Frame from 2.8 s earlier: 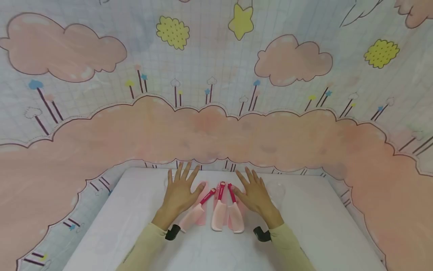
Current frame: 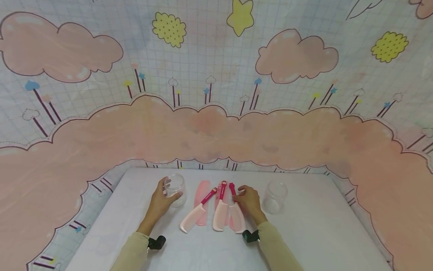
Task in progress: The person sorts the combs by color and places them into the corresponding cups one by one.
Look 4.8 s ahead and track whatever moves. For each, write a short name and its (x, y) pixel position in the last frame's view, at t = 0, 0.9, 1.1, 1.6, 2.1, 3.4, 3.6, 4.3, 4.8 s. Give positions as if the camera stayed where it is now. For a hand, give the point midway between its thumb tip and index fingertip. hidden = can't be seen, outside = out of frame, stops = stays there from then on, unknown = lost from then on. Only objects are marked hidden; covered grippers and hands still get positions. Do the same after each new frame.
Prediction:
pale pink comb with magenta handle: (236, 208) (241, 206) (241, 205) (244, 200) (245, 192) (230, 178) (227, 175) (214, 169) (203, 166)
right hand: (231, 194) (234, 191) (235, 190) (238, 185) (240, 178) (229, 166) (227, 164) (215, 159) (204, 158)

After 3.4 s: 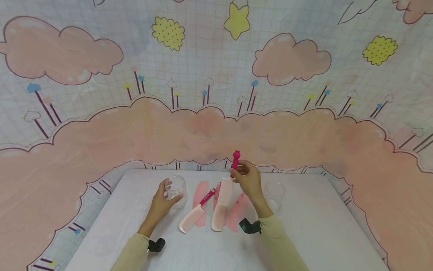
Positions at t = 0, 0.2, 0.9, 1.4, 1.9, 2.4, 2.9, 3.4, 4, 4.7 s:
pale pink comb with magenta handle: (229, 178) (225, 176) (213, 170) (202, 167) (193, 164) (185, 167) (180, 174) (180, 179) (180, 184) (180, 185)
right hand: (227, 166) (225, 165) (214, 159) (203, 158) (195, 156) (187, 158) (179, 164) (177, 169) (178, 173) (180, 173)

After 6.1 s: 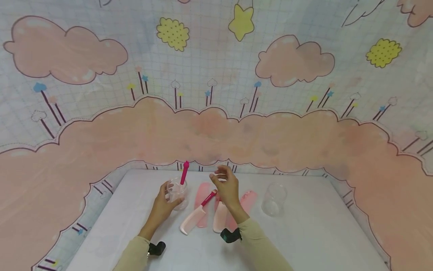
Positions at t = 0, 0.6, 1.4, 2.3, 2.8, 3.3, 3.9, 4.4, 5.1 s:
pale pink comb with magenta handle: (221, 208) (221, 208) (221, 208) (221, 208) (221, 207) (223, 206) (226, 204) (228, 197) (230, 190)
right hand: (209, 171) (221, 174) (225, 183) (221, 190) (219, 191) (219, 191) (222, 187) (225, 180) (227, 174)

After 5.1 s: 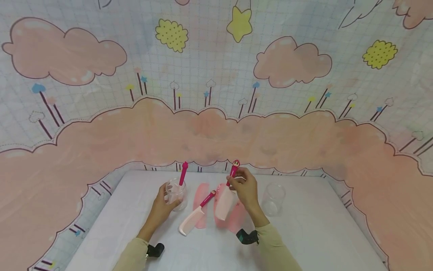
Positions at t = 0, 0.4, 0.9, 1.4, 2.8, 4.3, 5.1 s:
pale pink comb with magenta handle: (229, 190) (224, 185) (216, 180) (209, 175) (185, 169) (178, 181) (179, 185)
right hand: (226, 174) (224, 169) (216, 165) (208, 161) (186, 157) (176, 169) (178, 174)

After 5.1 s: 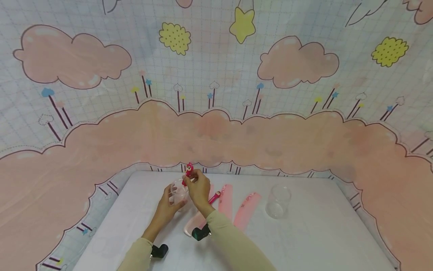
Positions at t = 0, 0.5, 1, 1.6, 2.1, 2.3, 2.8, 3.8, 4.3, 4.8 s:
pale pink comb with magenta handle: (200, 213) (200, 213) (200, 213) (200, 213) (200, 213) (200, 213) (202, 212) (204, 214) (208, 213) (209, 212)
right hand: (182, 175) (185, 174) (193, 171) (205, 179) (211, 188) (212, 191) (210, 196) (209, 197) (208, 194) (209, 193)

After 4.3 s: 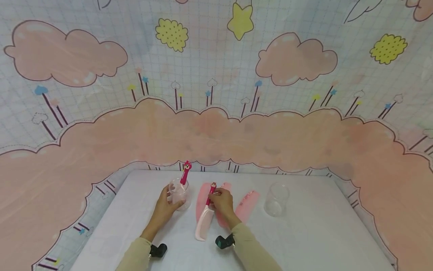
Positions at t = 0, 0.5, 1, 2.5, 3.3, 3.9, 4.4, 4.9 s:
pale pink comb with magenta handle: (206, 212) (208, 211) (212, 208) (208, 186) (195, 172) (189, 170) (184, 171) (181, 177)
right hand: (206, 193) (207, 191) (211, 187) (210, 167) (200, 157) (191, 156) (186, 158) (181, 163)

